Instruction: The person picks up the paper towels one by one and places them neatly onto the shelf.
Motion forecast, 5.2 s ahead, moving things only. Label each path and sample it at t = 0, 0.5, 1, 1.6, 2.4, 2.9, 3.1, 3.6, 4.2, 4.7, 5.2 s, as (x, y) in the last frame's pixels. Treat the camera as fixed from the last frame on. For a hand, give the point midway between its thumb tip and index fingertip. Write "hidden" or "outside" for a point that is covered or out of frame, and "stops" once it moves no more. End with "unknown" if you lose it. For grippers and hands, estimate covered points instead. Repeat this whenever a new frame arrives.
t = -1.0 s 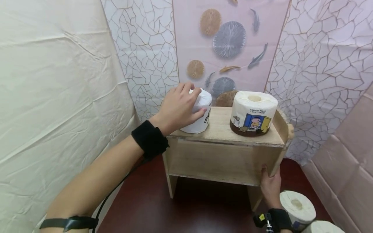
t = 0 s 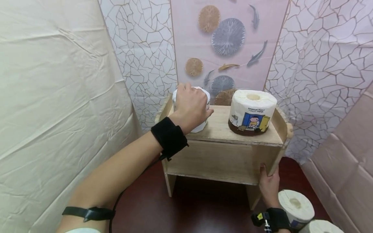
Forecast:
white paper roll with striped cartoon figure: (192, 110) (193, 110) (193, 106) (194, 102) (197, 105) (197, 107) stops
left hand: (208, 110) (206, 110) (203, 106) (202, 102) (200, 105) (199, 107) (198, 107) (198, 105) (194, 103) (181, 107) (171, 116)

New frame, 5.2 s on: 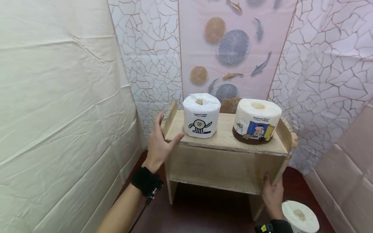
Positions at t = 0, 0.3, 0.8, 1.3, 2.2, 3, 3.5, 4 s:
left hand: (177, 122) (176, 133) (176, 136) (175, 140) stops
right hand: (272, 169) (273, 169) (273, 169) (272, 169) (272, 169) (287, 185) (307, 205) (324, 223)

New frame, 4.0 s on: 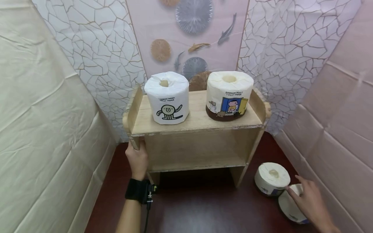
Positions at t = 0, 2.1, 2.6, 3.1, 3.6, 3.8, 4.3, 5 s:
cream paper roll with brown base: (298, 205) hidden hidden hidden (300, 204) (296, 202) (279, 199) (268, 197)

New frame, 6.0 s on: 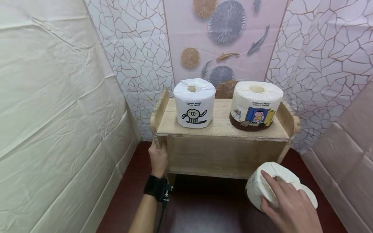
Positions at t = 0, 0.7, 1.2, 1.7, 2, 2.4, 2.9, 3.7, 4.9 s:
cream paper roll with brown base: (273, 188) (261, 174) (256, 165) (253, 159) (251, 158) (249, 156) (245, 155) (233, 154) (212, 152)
right hand: (266, 183) (253, 169) (250, 161) (249, 154) (246, 151) (243, 150) (238, 150) (228, 150) (208, 147)

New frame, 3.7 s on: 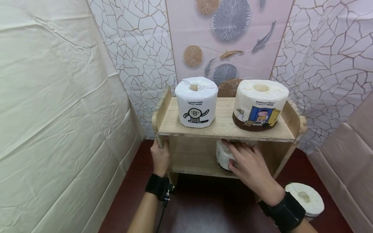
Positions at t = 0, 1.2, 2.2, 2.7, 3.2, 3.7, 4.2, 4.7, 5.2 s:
cream paper roll with brown base: (236, 155) (215, 152) (200, 152) (197, 152) stops
right hand: (230, 150) (210, 147) (194, 146) (192, 145) (189, 144) (182, 140) (181, 138) (185, 138) (186, 138)

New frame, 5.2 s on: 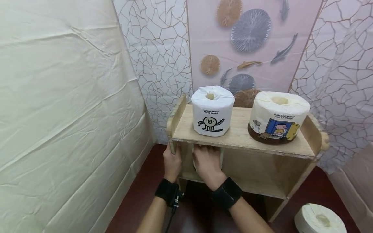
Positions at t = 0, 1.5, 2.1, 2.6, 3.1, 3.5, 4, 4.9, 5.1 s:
right hand: (199, 144) (200, 148) (204, 150) (206, 154) (208, 156) (209, 156) (209, 157) (204, 146) (199, 147)

